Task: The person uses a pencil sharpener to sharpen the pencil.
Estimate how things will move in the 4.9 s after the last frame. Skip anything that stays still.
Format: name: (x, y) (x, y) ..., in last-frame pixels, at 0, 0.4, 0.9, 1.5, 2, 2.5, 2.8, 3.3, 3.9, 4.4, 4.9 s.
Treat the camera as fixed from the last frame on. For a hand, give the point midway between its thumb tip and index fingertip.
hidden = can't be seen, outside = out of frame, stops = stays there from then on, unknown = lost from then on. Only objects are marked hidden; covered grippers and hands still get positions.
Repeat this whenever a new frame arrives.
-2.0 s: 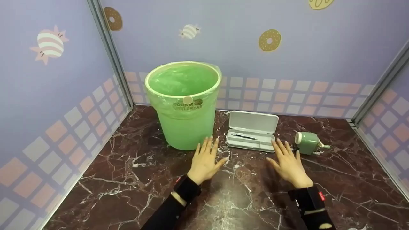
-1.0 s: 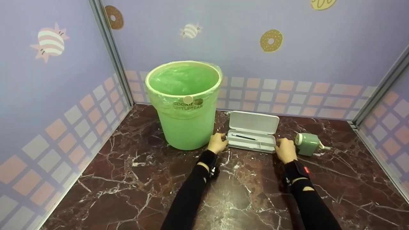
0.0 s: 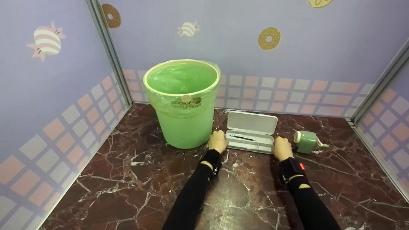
white pencil case: (251, 132) (250, 136) (248, 140) (245, 147) (239, 155) (237, 162) stops
dark pencil: (243, 138) (241, 141) (240, 145) (236, 152) (230, 159) (228, 167) stops
left hand: (223, 140) (222, 141) (221, 145) (216, 152) (209, 160) (207, 165) (208, 166) (206, 169) (216, 162) (221, 161) (222, 162)
right hand: (272, 146) (272, 148) (271, 154) (268, 162) (263, 168) stops

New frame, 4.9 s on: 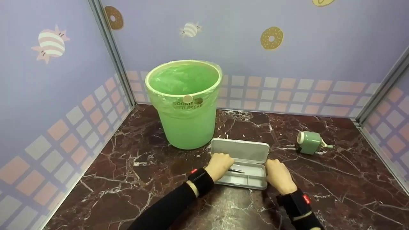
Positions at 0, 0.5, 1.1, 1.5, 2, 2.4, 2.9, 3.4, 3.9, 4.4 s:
dark pencil: (231, 169) (231, 168) (234, 157) (232, 156) stops
green crank pencil sharpener: (310, 142) (310, 142) (310, 142) (310, 142) (310, 142) (310, 142) (310, 142) (308, 142) (307, 144) (303, 153)
right hand: (264, 171) (263, 170) (263, 170) (263, 172) (278, 161) (293, 137) (300, 134) (302, 136) (302, 139) (296, 147)

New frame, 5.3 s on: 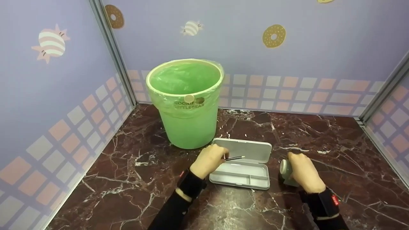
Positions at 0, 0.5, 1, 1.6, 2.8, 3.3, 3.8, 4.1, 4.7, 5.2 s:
dark pencil: (232, 158) (241, 163) (256, 165) (265, 167) (272, 167) stops
left hand: (224, 157) (234, 160) (248, 163) (256, 164) (262, 162) (268, 163) stops

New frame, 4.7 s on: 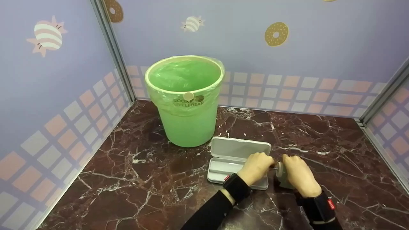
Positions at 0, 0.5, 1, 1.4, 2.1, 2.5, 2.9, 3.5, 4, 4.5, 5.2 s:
left hand: (267, 163) (267, 164) (285, 165) (296, 170) stops
right hand: (286, 163) (283, 167) (299, 170) (304, 179) (302, 183) (305, 185) (305, 186) (307, 183) (307, 176) (305, 166) (299, 164)

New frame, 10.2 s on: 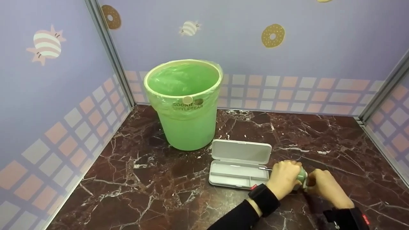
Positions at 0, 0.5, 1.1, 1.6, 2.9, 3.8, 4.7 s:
right hand: (305, 187) (308, 186) (309, 183) (309, 179) (303, 160) (301, 166) (304, 186)

